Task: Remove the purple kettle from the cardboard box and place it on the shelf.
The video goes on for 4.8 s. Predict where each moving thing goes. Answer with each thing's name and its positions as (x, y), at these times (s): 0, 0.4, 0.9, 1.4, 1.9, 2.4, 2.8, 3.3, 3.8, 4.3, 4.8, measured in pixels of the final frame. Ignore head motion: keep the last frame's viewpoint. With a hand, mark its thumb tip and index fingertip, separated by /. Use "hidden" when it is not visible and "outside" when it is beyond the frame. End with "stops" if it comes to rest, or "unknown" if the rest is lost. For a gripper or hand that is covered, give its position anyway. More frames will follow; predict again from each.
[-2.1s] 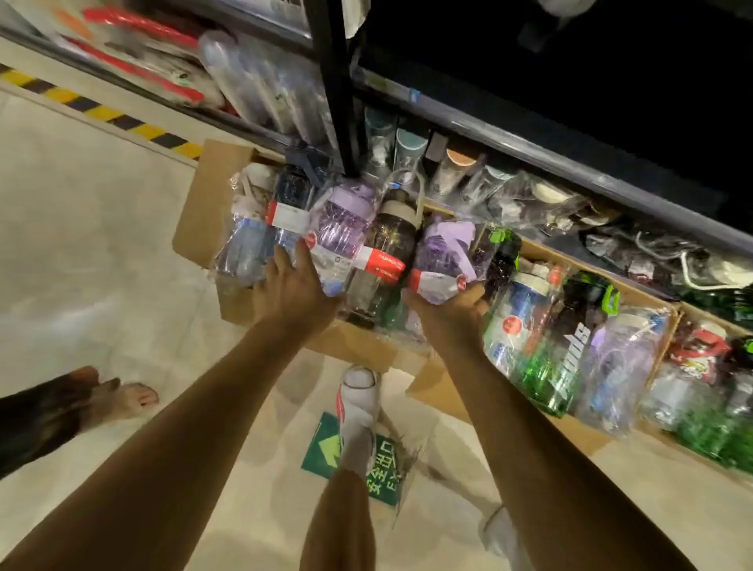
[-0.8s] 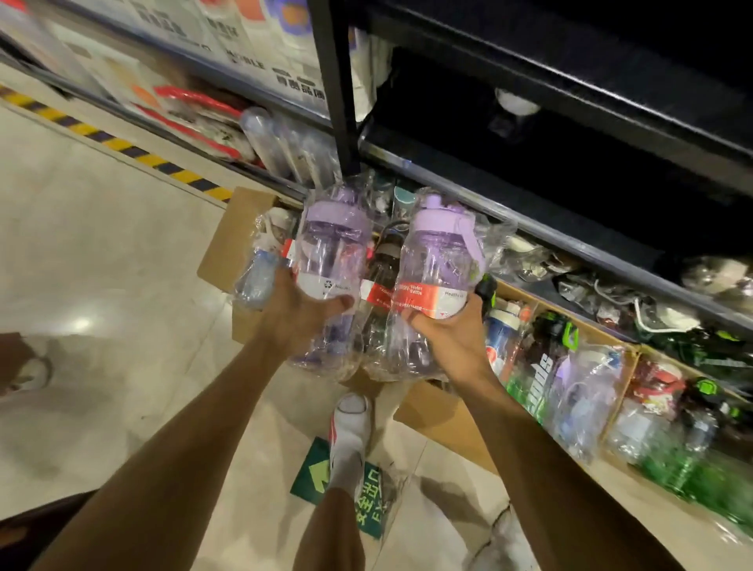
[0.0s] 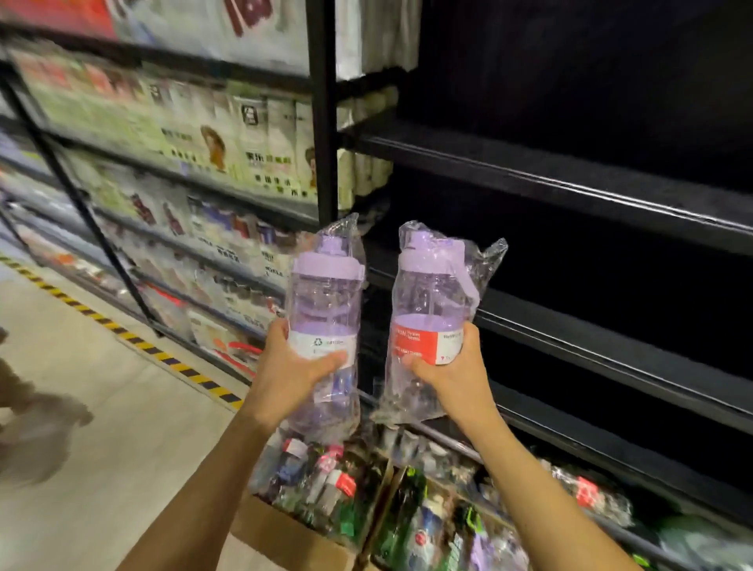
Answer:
purple bottle in plastic wrap: (324, 333) (348, 203) (390, 73) (402, 50) (418, 47) (424, 54) (428, 48) (431, 43) (432, 41) (429, 32) (418, 4)
purple bottle in plastic wrap: (428, 326) (468, 218) (523, 81) (517, 71) (502, 76) (501, 73) (503, 67) (501, 70) (499, 70) (500, 62) (492, 75)
left hand: (345, 357)/(305, 325) (363, 233)/(329, 193) (408, 103)/(366, 65) (427, 82)/(381, 54) (440, 79)/(400, 52) (439, 86)/(412, 72) (446, 78)/(411, 51) (448, 73)/(416, 41) (450, 71)/(413, 40) (428, 72)/(400, 69) (478, 72)/(467, 51)
right hand: (405, 365)/(444, 323) (433, 253)/(491, 210) (474, 114)/(545, 73) (478, 90)/(548, 52) (469, 100)/(523, 73) (474, 101)/(494, 102) (465, 88)/(520, 61) (468, 92)/(513, 68) (466, 88)/(514, 64) (468, 78)/(533, 66) (510, 90)/(559, 69)

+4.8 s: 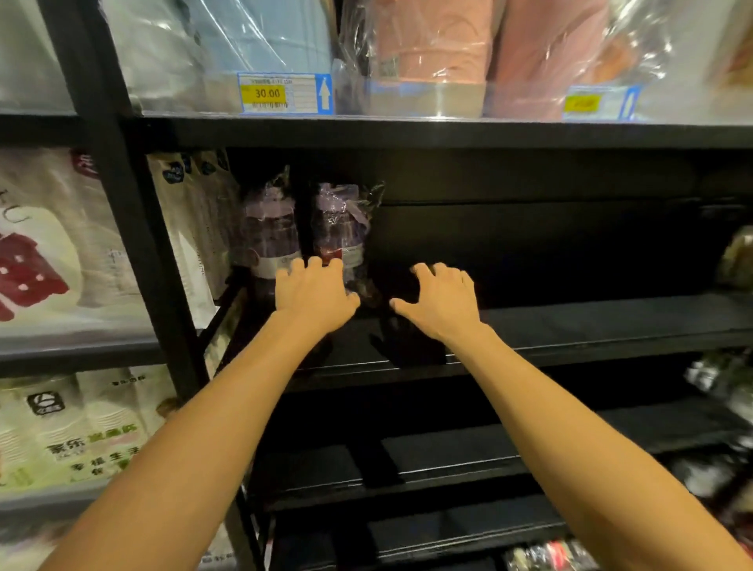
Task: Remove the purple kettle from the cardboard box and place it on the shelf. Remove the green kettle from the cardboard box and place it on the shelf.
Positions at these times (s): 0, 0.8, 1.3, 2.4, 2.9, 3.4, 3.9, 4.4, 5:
green bottle with black lid: hidden outside outside outside outside outside outside outside (548, 461)
green sports bottle with black lid: hidden outside outside outside outside outside outside outside (641, 426)
left hand: (357, 292)/(333, 270) (583, 446)/(553, 401) outside/(554, 532) outside outside outside outside outside/(493, 568) (582, 487)/(522, 445)
right hand: (389, 297)/(414, 267) (627, 468)/(655, 437) outside/(662, 556) outside outside outside outside outside/(606, 559) (629, 473)/(643, 414)

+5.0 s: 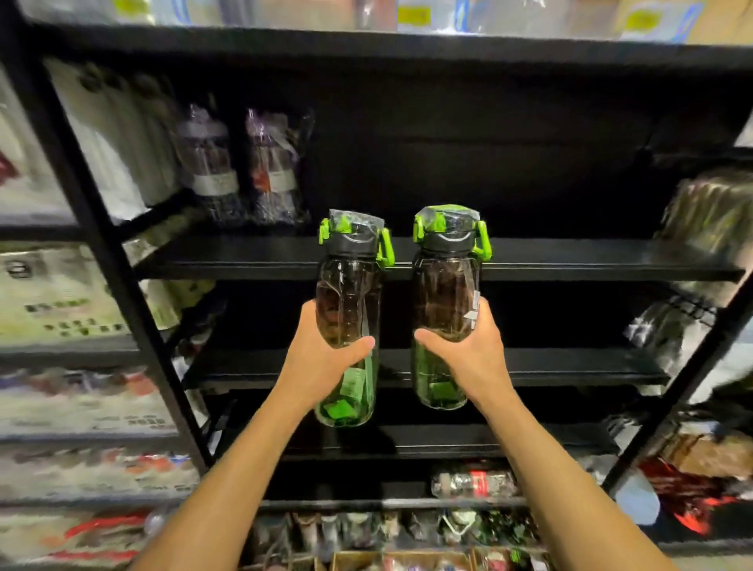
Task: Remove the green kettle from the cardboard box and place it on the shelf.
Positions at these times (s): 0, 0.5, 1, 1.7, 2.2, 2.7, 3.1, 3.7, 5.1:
green bottle with black lid: (348, 318) (311, 238) (309, 212) (325, 205) (330, 194) (331, 188) (330, 186) (333, 197) (333, 197)
green sports bottle with black lid: (446, 306) (414, 232) (403, 211) (399, 202) (399, 194) (394, 188) (391, 185) (387, 196) (387, 196)
left hand: (371, 339)/(339, 309) (346, 244)/(307, 217) (329, 200)/(286, 173) (331, 219)/(294, 186) (334, 212)/(304, 219) (338, 210)/(309, 182) (337, 205)/(311, 183) (338, 199)/(293, 181) (217, 388)/(194, 366)
right hand: (414, 334)/(449, 296) (394, 243)/(428, 204) (365, 202)/(401, 171) (353, 213)/(389, 185) (354, 211)/(373, 207) (356, 204)/(377, 188) (356, 201)/(380, 187) (355, 185)/(400, 183) (264, 366)/(285, 336)

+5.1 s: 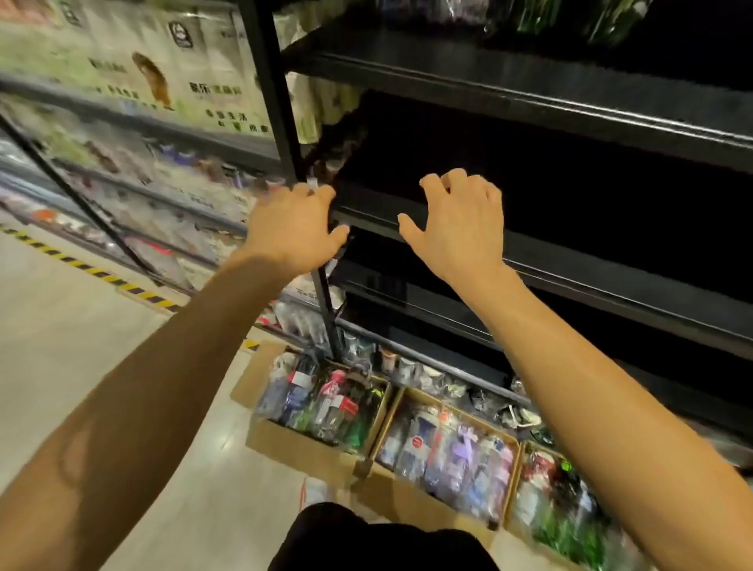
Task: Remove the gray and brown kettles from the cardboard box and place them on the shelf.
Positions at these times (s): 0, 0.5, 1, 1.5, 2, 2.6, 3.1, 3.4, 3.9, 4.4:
clear bottle with gray lid: (299, 384) (299, 384) (299, 384) (299, 384) (305, 378) (307, 383) (314, 328) (311, 262) (344, 154) outside
brown bottle with beige lid: (344, 407) (344, 407) (344, 407) (344, 407) (345, 402) (348, 393) (369, 339) (383, 282) (463, 173) outside
left hand: (347, 222)/(328, 190) (288, 329)/(283, 312) (284, 381)/(280, 368) (297, 392)/(286, 377) (317, 388)/(293, 372) (319, 391)/(308, 384) (321, 342)/(311, 326) (316, 286)/(303, 259) (354, 198)/(337, 143) (531, 54)/outside
right hand: (401, 213)/(432, 185) (334, 342)/(358, 327) (317, 398)/(336, 385) (322, 399)/(359, 396) (328, 397)/(363, 400) (332, 390)/(353, 387) (348, 342)/(379, 331) (359, 295)/(400, 269) (419, 190)/(502, 151) (621, 61)/outside

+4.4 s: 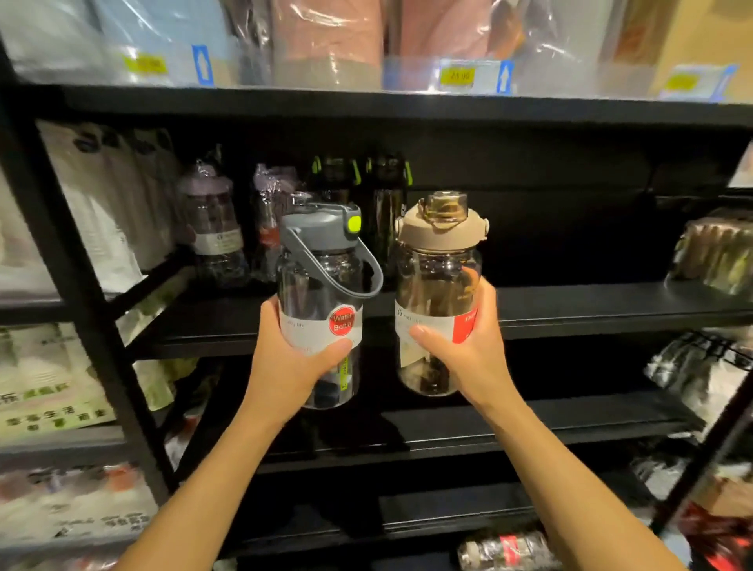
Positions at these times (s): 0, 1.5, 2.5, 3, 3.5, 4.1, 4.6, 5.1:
clear bottle with gray lid: (321, 308) (442, 239) (441, 222) (441, 221) (443, 220) (442, 225) (442, 225) hidden
brown bottle with beige lid: (437, 297) (506, 238) (496, 222) (496, 221) (494, 221) (495, 227) (495, 227) hidden
left hand: (359, 346)/(305, 297) (468, 255)/(429, 259) (454, 248)/(415, 237) (453, 249)/(417, 237) (455, 248)/(415, 238) (460, 257)/(433, 252) (474, 308)/(441, 289) (351, 481)/(324, 444)
right hand: (411, 330)/(458, 271) (491, 261)/(508, 242) (481, 246)/(506, 220) (481, 244)/(506, 219) (479, 247)/(502, 221) (500, 269)/(522, 250) (517, 303)/(538, 279) (388, 462)/(411, 426)

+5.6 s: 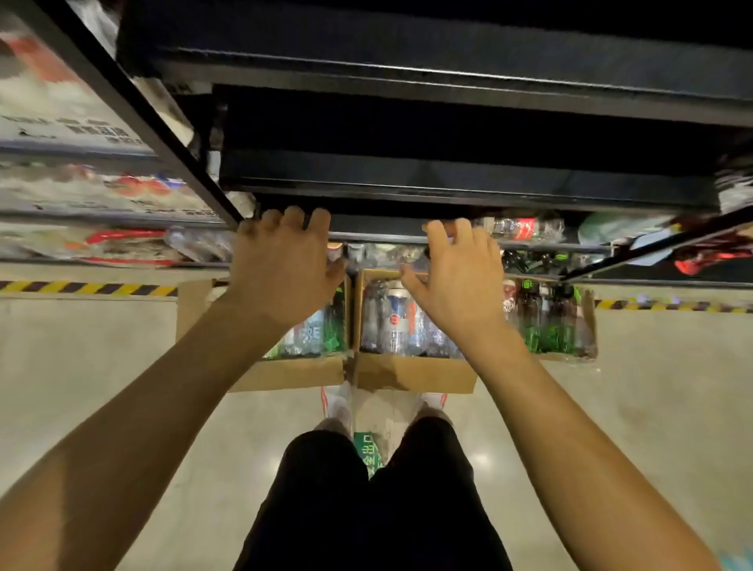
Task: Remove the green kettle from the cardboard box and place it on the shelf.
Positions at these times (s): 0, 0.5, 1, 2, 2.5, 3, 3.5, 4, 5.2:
green bottle with black lid: (529, 316) (529, 316) (529, 316) (534, 320) (557, 324) (681, 305) outside hidden hidden
green bottle with black lid: (561, 319) (561, 319) (561, 319) (564, 321) (595, 334) (752, 318) outside hidden hidden
left hand: (341, 257)/(310, 228) (515, 302)/(500, 273) (552, 333)/(532, 312) (549, 324)/(527, 326) (572, 324)/(560, 316) (694, 314)/(689, 303) outside unknown
right hand: (405, 265)/(436, 237) (530, 312)/(551, 296) (577, 346)/(595, 339) (554, 329)/(573, 328) (589, 340)/(592, 335) outside/(743, 316) outside unknown

